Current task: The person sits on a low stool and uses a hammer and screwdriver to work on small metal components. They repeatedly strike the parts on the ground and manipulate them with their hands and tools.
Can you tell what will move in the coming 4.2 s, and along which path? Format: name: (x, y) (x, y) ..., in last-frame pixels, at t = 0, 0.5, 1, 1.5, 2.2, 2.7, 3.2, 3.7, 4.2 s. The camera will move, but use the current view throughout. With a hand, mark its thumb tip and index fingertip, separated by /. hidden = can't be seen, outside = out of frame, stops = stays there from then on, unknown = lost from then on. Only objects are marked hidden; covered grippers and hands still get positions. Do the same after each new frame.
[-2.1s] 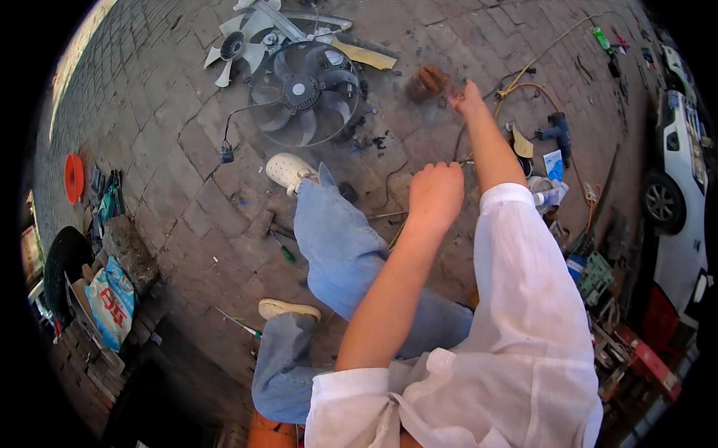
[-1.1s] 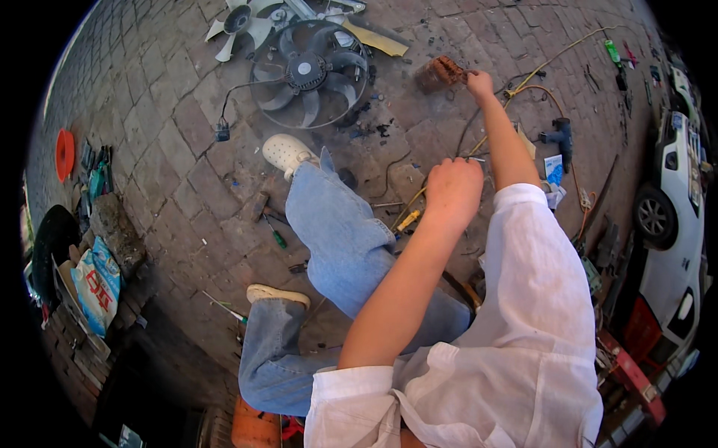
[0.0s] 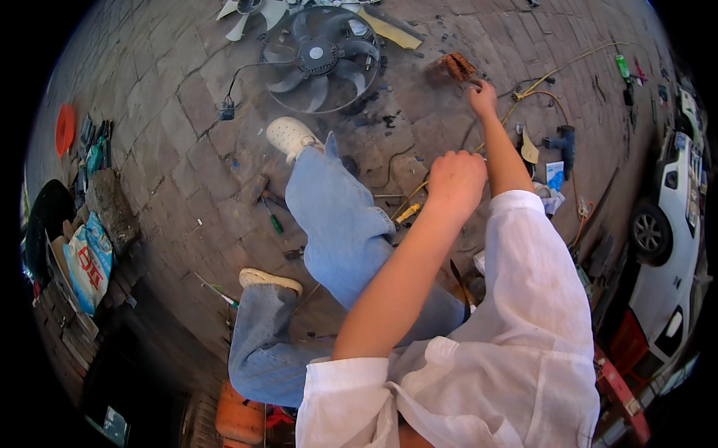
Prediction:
hammer with dark handle: (270, 196) (270, 196) (270, 196) (328, 168) (292, 196) (242, 207) (213, 204) (213, 210) (225, 232)
small metal motor component with copper segments: hidden hidden (213, 271) (228, 255) (230, 226) stops
left hand: (476, 180)/(469, 170) (428, 161)/(428, 150) (217, 284)/(211, 277) (230, 262)/(221, 260) (228, 233)/(223, 231) (247, 277)/(247, 277) stops
right hand: (471, 86)/(473, 82) (401, 195)/(405, 189) (210, 262)/(202, 245) (320, 208)/(328, 191) (272, 214)/(273, 225) (235, 257)/(253, 252) (218, 252)/(238, 252) (218, 247)/(238, 248) (225, 256)/(245, 259)

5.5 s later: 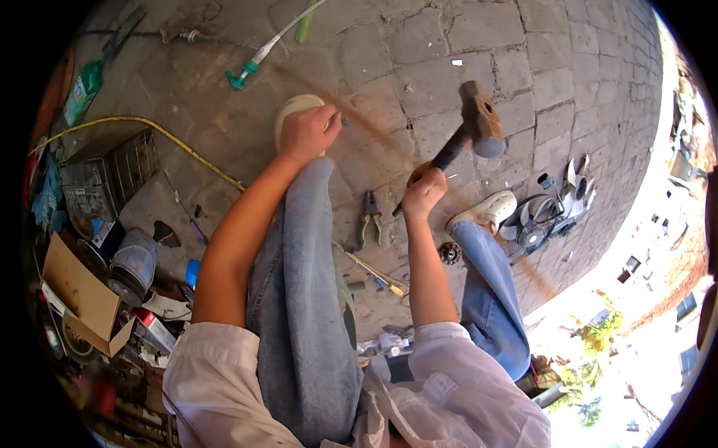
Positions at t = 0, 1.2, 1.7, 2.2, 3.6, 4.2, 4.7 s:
hammer with dark handle: (454, 146) (414, 146) (436, 178) (427, 177) stops
small metal motor component with copper segments: (408, 87) hidden (406, 86) (422, 132) (447, 195) (462, 350) outside
left hand: (340, 115)/(334, 115) (338, 117)/(332, 117) (404, 88)/(410, 76) (419, 130)/(422, 123) (445, 198)/(450, 172) (481, 388)/(495, 358) outside
right hand: (436, 163)/(418, 175) (421, 162)/(406, 185) (424, 200)/(426, 209) (433, 142)/(436, 136) (466, 195)/(466, 191) (499, 369)/(487, 370) outside

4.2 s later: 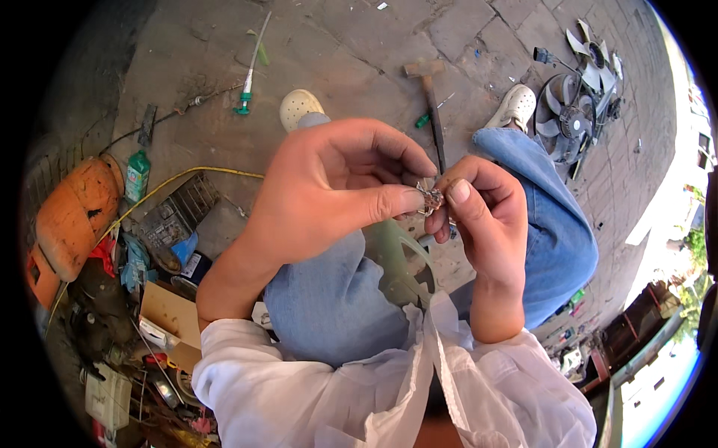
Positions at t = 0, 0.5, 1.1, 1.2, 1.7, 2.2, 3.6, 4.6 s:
green-handled screwdriver: (427, 116) (427, 116) (427, 116) (427, 116) (427, 116) (427, 116) (424, 194) outside
small metal motor component with copper segments: (430, 198) outside (445, 444) (444, 441) (408, 337) (353, 185) (427, 259) outside
left hand: (413, 205)/(417, 166) outside (441, 446)/(443, 440) (440, 444)/(442, 438) (411, 345)/(402, 327) (347, 195)/(330, 169) (410, 274)/(415, 236) outside
right hand: (448, 188)/(443, 198) (444, 444)/outside (458, 436)/(457, 443) (458, 434)/(456, 439) (463, 285)/(455, 270) (411, 121)/(419, 133) (421, 200)/(417, 185) (469, 424)/(478, 439)

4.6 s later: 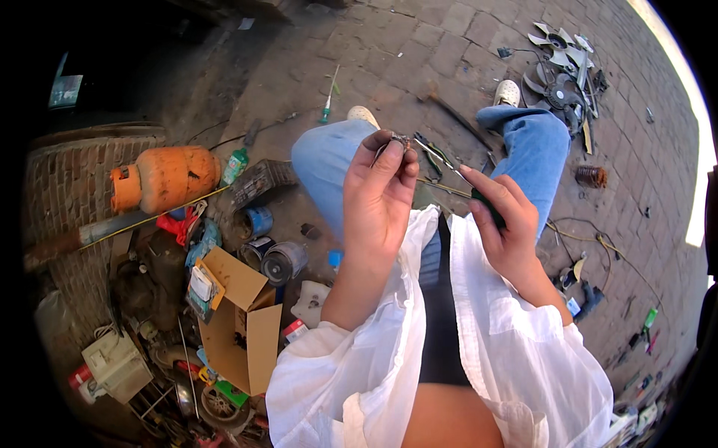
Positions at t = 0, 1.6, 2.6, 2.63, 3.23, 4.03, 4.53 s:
green-handled screwdriver: (462, 177) (463, 195) (465, 211) (465, 211) (456, 197) (442, 188) (430, 177)
small metal motor component with copper segments: (401, 142) (407, 155) (404, 168) (404, 166) (396, 149) (386, 146) (385, 142)
left hand: (391, 149)/(388, 136) (405, 163)/(392, 149) (399, 174)/(391, 157) (399, 174)/(391, 157) (394, 158)/(385, 147) (388, 155)/(376, 148) (384, 150)/(375, 145)
right hand: (472, 204)/(467, 169) (471, 218)/(468, 186) (489, 215)/(461, 202) (488, 215)/(461, 202) (465, 209)/(454, 186) (456, 208)/(451, 176) (444, 205)/(440, 172)

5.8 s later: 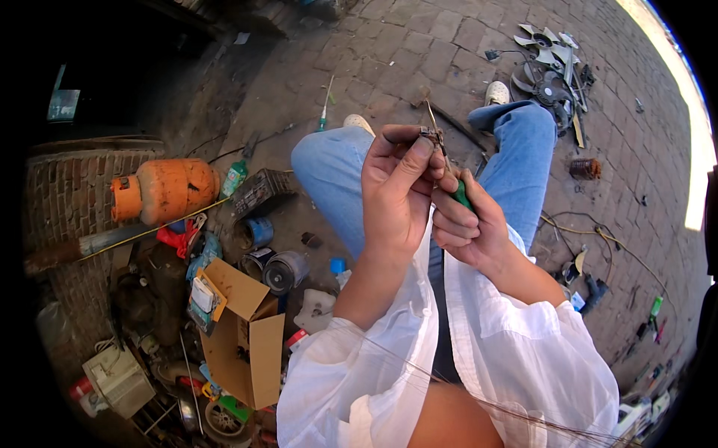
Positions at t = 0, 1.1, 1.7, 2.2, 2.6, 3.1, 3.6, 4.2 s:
green-handled screwdriver: (448, 166) (479, 140) (469, 133) (449, 158) (471, 211) (444, 155) (484, 145) (453, 134)
small metal motor component with copper segments: (430, 134) (423, 163) (421, 165) (422, 166) (398, 150) (417, 158) (422, 168) (423, 177)
left hand: (421, 144)/(418, 132) (420, 177)/(402, 166) (413, 174)/(400, 163) (413, 175)/(404, 160) (397, 160)/(388, 147) (409, 167)/(401, 150) (416, 175)/(408, 159) (419, 186)/(404, 162)
right hand: (469, 167)/(447, 186) (439, 166)/(438, 152) (447, 160)/(433, 159) (435, 174)/(438, 149) (446, 186)/(452, 173) (432, 170)/(433, 145) (450, 180)/(458, 170) (433, 168)/(431, 166)

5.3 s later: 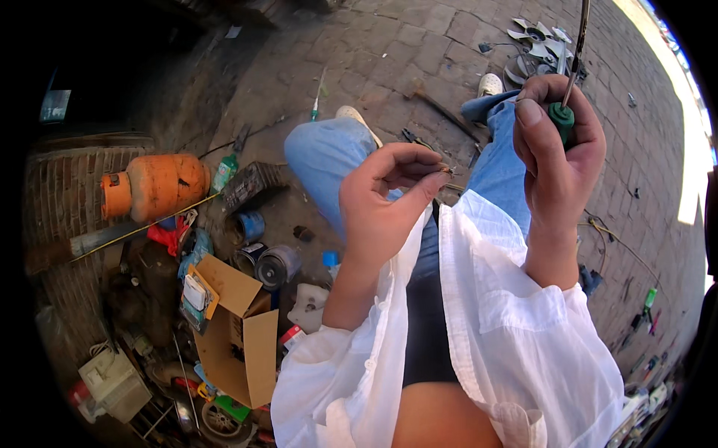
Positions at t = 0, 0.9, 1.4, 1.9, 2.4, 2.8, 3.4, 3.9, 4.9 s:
green-handled screwdriver: (569, 90) (516, 109) (590, 179) (591, 191) (602, 153) (522, 98) (539, 139) (540, 137) (497, 182)
small metal motor component with copper segments: (445, 170) (405, 145) (451, 106) (430, 88) (458, 83) (482, 100) (490, 148) (502, 151) (470, 143)
left hand: (440, 175)/(430, 152) (393, 147)/(385, 126) (447, 103)/(446, 93) (427, 83)/(425, 80) (454, 81)/(451, 75) (474, 102)/(471, 89) (478, 143)/(477, 130) (494, 159)/(501, 143) (463, 145)/(457, 134)
right hand: (517, 109)/(523, 103) (501, 136)/(496, 134) (585, 173)/(583, 177) (586, 182)/(587, 188) (596, 148)/(594, 148) (500, 113)/(496, 104) (502, 146)/(502, 144) (507, 155)/(507, 161) (462, 157)/(487, 155)

